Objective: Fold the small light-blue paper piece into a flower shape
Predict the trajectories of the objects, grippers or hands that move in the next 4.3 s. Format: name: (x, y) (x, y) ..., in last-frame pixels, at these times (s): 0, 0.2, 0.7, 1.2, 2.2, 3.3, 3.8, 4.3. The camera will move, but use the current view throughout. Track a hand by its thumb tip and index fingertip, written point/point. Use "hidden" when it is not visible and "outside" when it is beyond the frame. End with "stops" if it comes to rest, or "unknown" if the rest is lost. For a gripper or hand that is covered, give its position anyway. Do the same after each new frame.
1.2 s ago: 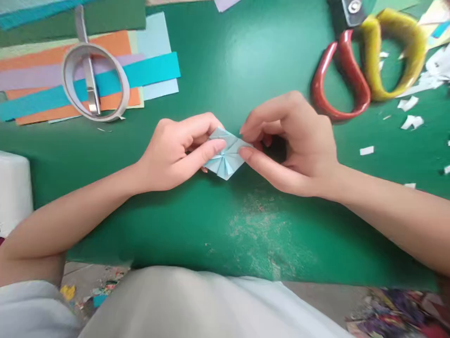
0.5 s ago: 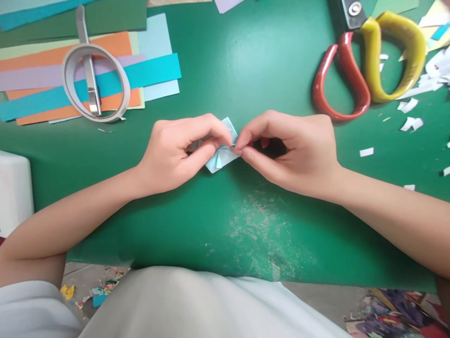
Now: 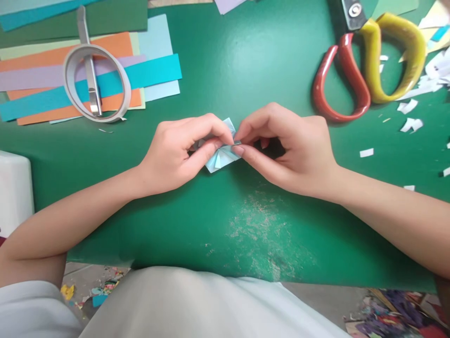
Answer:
left hand: (227, 138)/(230, 148) (227, 139)/(230, 148) (235, 145)/(228, 143) (230, 149)/(229, 146) (234, 147)/(221, 144) (228, 149)/(222, 152) (225, 151)/(223, 154) (223, 146)/(221, 148)
right hand: (234, 146)/(236, 143) (237, 146)/(239, 152) (241, 150)/(249, 166) (242, 154)/(246, 167) (236, 149)/(236, 152) (230, 149)/(240, 153) (236, 150)/(240, 160) (239, 141)/(242, 154)

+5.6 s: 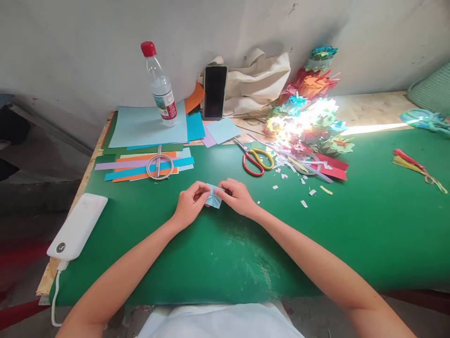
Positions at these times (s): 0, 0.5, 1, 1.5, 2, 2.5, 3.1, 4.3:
small folded light-blue paper: (213, 196) (214, 199) (211, 203) (214, 197) (219, 208) (219, 208) (217, 212) (216, 212)
left hand: (211, 192)/(210, 193) (215, 193)/(209, 189) (213, 192)/(208, 197) (219, 198)/(213, 197) (222, 205)/(218, 207) (221, 205)/(217, 199) stops
right hand: (214, 188)/(222, 197) (214, 191)/(228, 197) (212, 196)/(227, 201) (218, 192)/(227, 202) (222, 205)/(228, 216) (223, 203)/(223, 198) (220, 207)/(222, 206) (221, 208)/(222, 205)

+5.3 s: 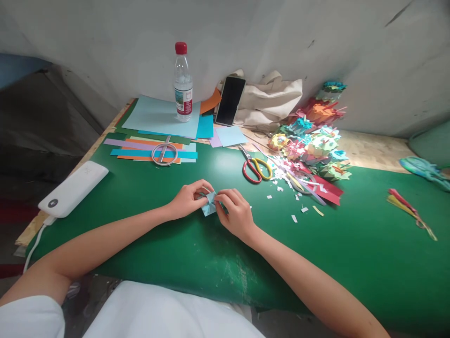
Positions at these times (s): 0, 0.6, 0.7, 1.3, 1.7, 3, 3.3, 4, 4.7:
left hand: (207, 200)/(212, 193) (209, 202)/(211, 198) (208, 201)/(210, 197) (210, 198)/(210, 196) (214, 202)/(212, 199) (212, 199)/(208, 202) stops

